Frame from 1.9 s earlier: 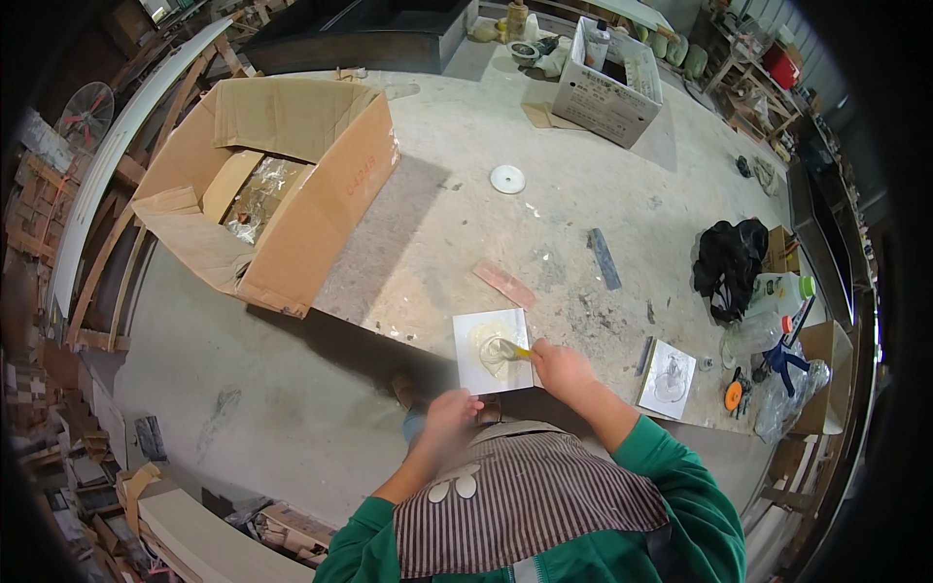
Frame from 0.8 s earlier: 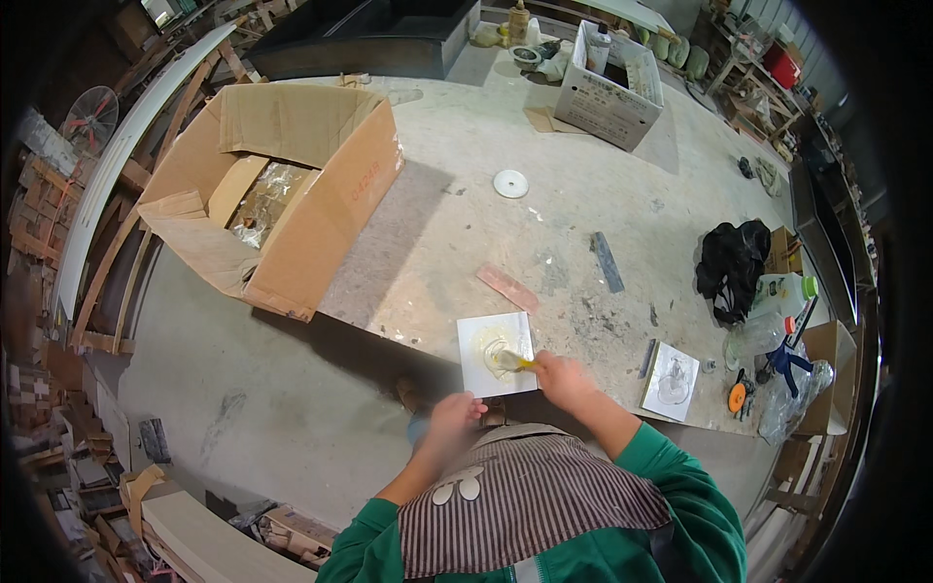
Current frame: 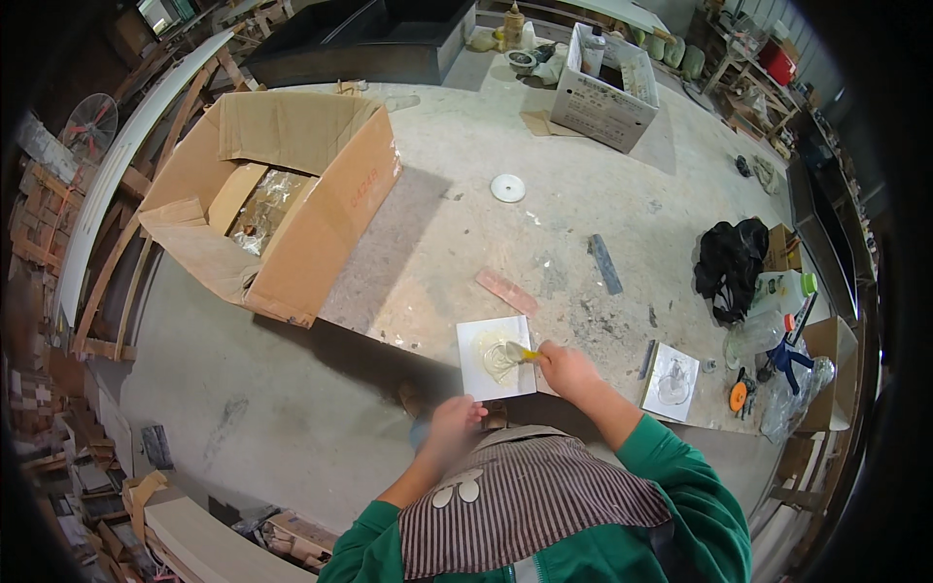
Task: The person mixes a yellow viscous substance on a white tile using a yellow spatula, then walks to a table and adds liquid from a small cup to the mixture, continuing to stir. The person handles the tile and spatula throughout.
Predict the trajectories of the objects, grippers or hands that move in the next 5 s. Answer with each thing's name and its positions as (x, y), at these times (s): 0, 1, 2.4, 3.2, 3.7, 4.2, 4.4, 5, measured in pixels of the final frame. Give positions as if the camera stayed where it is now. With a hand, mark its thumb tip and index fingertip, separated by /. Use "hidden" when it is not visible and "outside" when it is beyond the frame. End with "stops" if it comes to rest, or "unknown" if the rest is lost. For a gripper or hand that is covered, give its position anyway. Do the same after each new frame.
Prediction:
yellow spatula: (526, 354) (527, 353) (521, 345) (511, 364) (501, 359) (519, 346) (518, 367) (519, 362)

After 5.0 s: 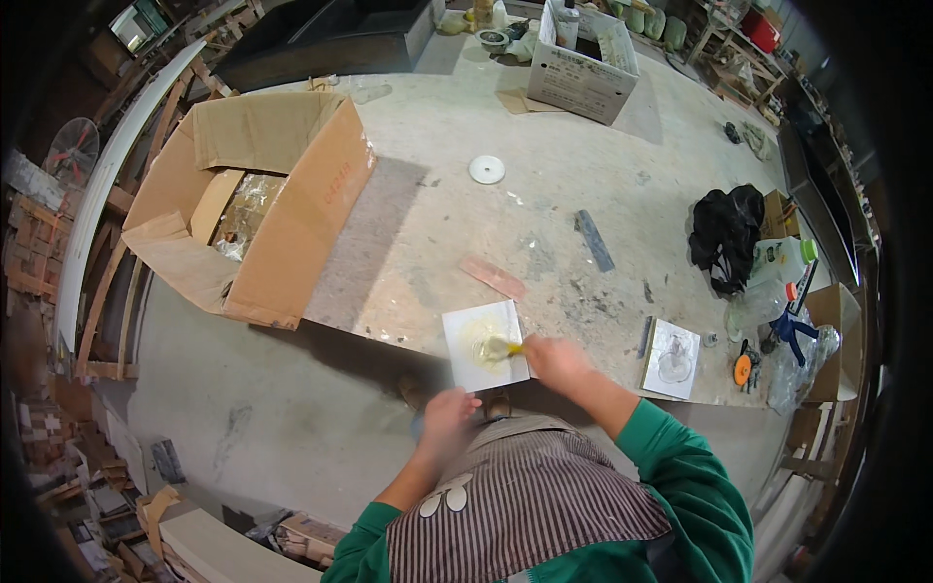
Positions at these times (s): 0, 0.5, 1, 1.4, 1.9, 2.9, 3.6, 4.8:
yellow spatula: (510, 348) (488, 353) (511, 332) (495, 340) (514, 337) (512, 333) (504, 331) (526, 368)
right hand: (527, 350)/(532, 352) (510, 361)/(515, 360) (525, 349)/(529, 348) (513, 358)/(518, 359) (528, 343)/(532, 343) (522, 349)/(527, 348) (528, 343)/(525, 336) (540, 370)/(531, 380)

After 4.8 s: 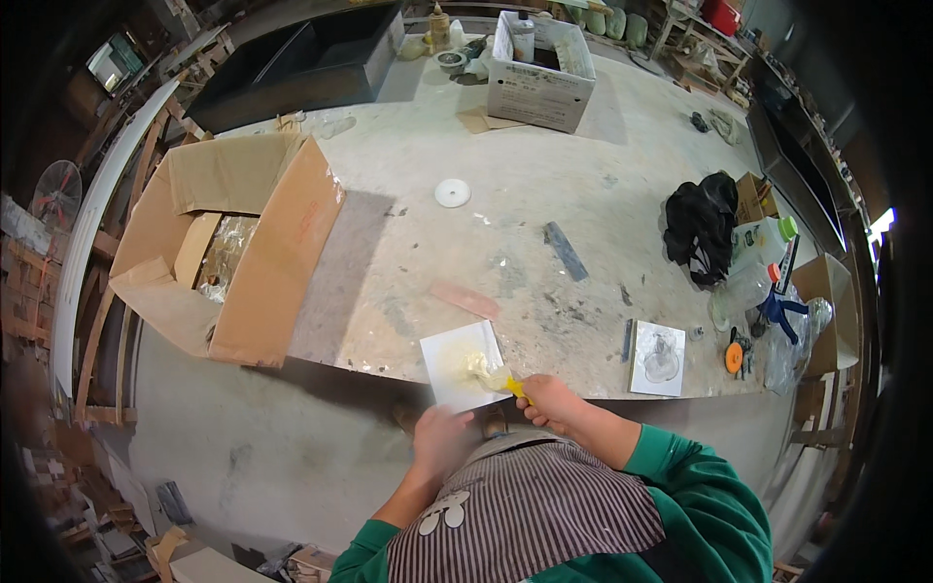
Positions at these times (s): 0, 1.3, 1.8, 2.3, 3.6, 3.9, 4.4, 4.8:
white square tile with yellow paste: (465, 366) (447, 391) (452, 378) (270, 464) (110, 444) (88, 396) (87, 321) (96, 267)
yellow spatula: (509, 385) hidden hidden (240, 455) (116, 424) (98, 383) (82, 317) (88, 254)
left hand: (457, 419)/(463, 408) (441, 412)/(446, 409) (441, 415)/(448, 402) (298, 508)/(282, 484) (122, 447)/(118, 447) (99, 407)/(94, 401) (91, 344)/(89, 334) (93, 290)/(96, 280)
right hand: (524, 385)/(515, 397) (429, 354)/(429, 347) (456, 379)/(458, 370) (261, 456)/(253, 446) (114, 414)/(119, 422) (97, 376)/(100, 383) (82, 315)/(84, 318) (89, 250)/(90, 253)

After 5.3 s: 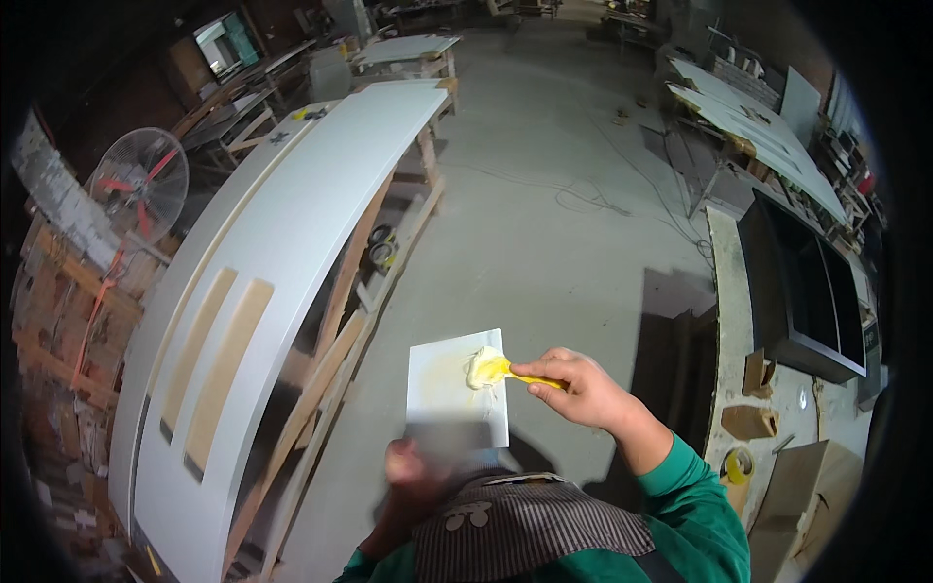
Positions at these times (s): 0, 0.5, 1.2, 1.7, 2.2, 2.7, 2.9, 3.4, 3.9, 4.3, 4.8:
white square tile with yellow paste: (456, 389) (491, 204) (513, 102) (511, 64) (508, 44) (497, 31) (489, 24) (485, 19) (478, 14) (474, 10) (469, 9)
yellow spatula: (509, 372) (536, 185) (544, 96) (531, 55) (526, 42) (524, 37) (521, 29) (502, 18) (490, 12) (483, 10) (473, 7)
left hand: (409, 441)/(428, 419) (448, 228)/(464, 215) (494, 110)/(499, 108) (494, 72)/(499, 68) (495, 46)/(500, 47) (492, 35)/(492, 34) (492, 29)/(489, 28) (488, 23)/(483, 23) (482, 16)/(478, 16) (474, 12)/(474, 12) (464, 8)/(465, 12)
right hand: (533, 388)/(516, 369) (553, 201)/(542, 188) (561, 102)/(553, 101) (538, 54)/(535, 57) (533, 42)/(531, 47) (529, 36)/(530, 40) (526, 29)/(524, 32) (506, 18)/(505, 21) (494, 12)/(493, 13) (486, 9)/(486, 11) (475, 6)/(475, 8)

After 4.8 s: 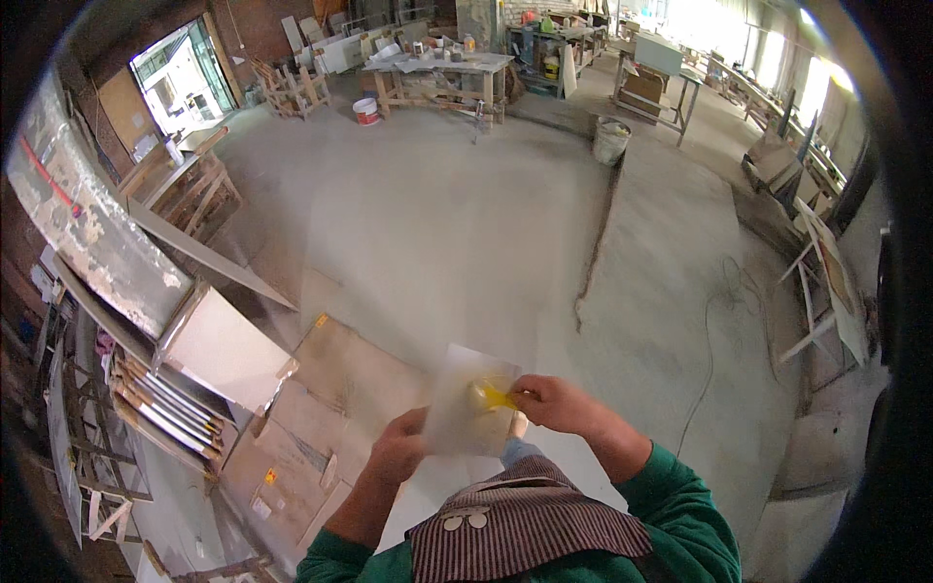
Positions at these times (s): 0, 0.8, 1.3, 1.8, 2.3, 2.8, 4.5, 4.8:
white square tile with yellow paste: (472, 401) (429, 147) (413, 102) (407, 66) (405, 62) (420, 56) (434, 57) (434, 57)
yellow spatula: (499, 398) (445, 169) (427, 126) (413, 98) (422, 73) (450, 75) stops
left hand: (434, 439)/(446, 413) (425, 196)/(422, 191) (407, 138)/(409, 136) (401, 97)/(402, 98) (398, 86)/(400, 86) (411, 75)/(412, 75) (440, 65)/(441, 66) (458, 57)/(460, 53)
right hand: (517, 398)/(513, 398) (466, 177)/(456, 172) (434, 133)/(436, 134) (415, 98)/(420, 105) (427, 72)/(426, 77) (452, 75)/(450, 77) stops

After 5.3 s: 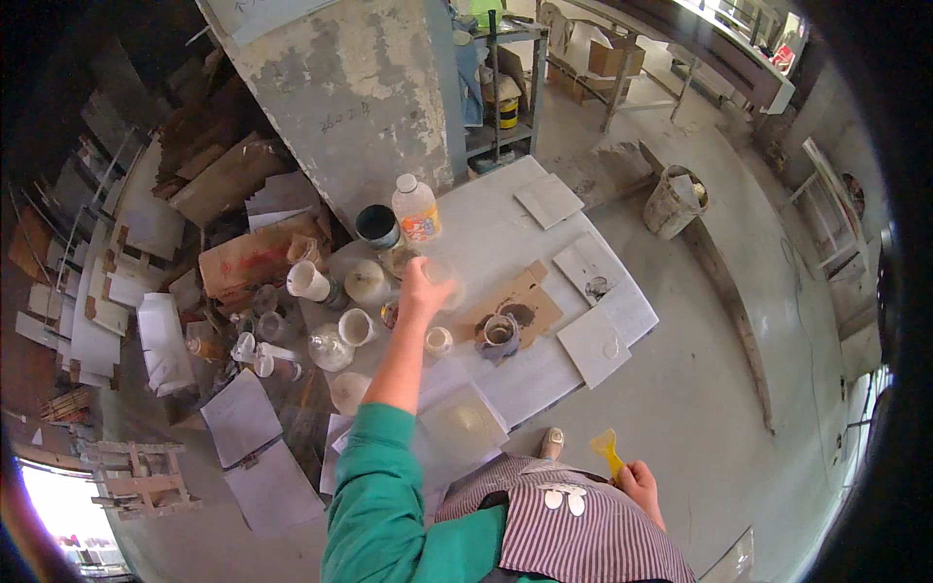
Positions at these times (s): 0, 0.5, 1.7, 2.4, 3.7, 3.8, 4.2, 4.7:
yellow spatula: (609, 452) (610, 450) (614, 433) (475, 460) (468, 480) (469, 479) (477, 452) (490, 432)
empty clear plastic cup: (442, 275) (496, 275) stops
plastic cup of white material: (450, 296) (450, 296) (458, 337) (428, 467) (446, 480) (445, 481) (423, 466) (413, 454)
left hand: (451, 280)/(424, 258) (507, 279)/(482, 255) (448, 340)/(433, 308) (377, 453)/(405, 447) (392, 465)/(423, 463) (391, 466)/(422, 464) (376, 459)/(400, 453) (358, 454)/(379, 447)
right hand: (622, 470)/(619, 472) (623, 465)/(621, 471) (625, 445)/(622, 450) (515, 466)/(511, 452) (483, 471)/(475, 476) (486, 470)/(478, 476) (508, 447)/(495, 446) (524, 432)/(506, 429)

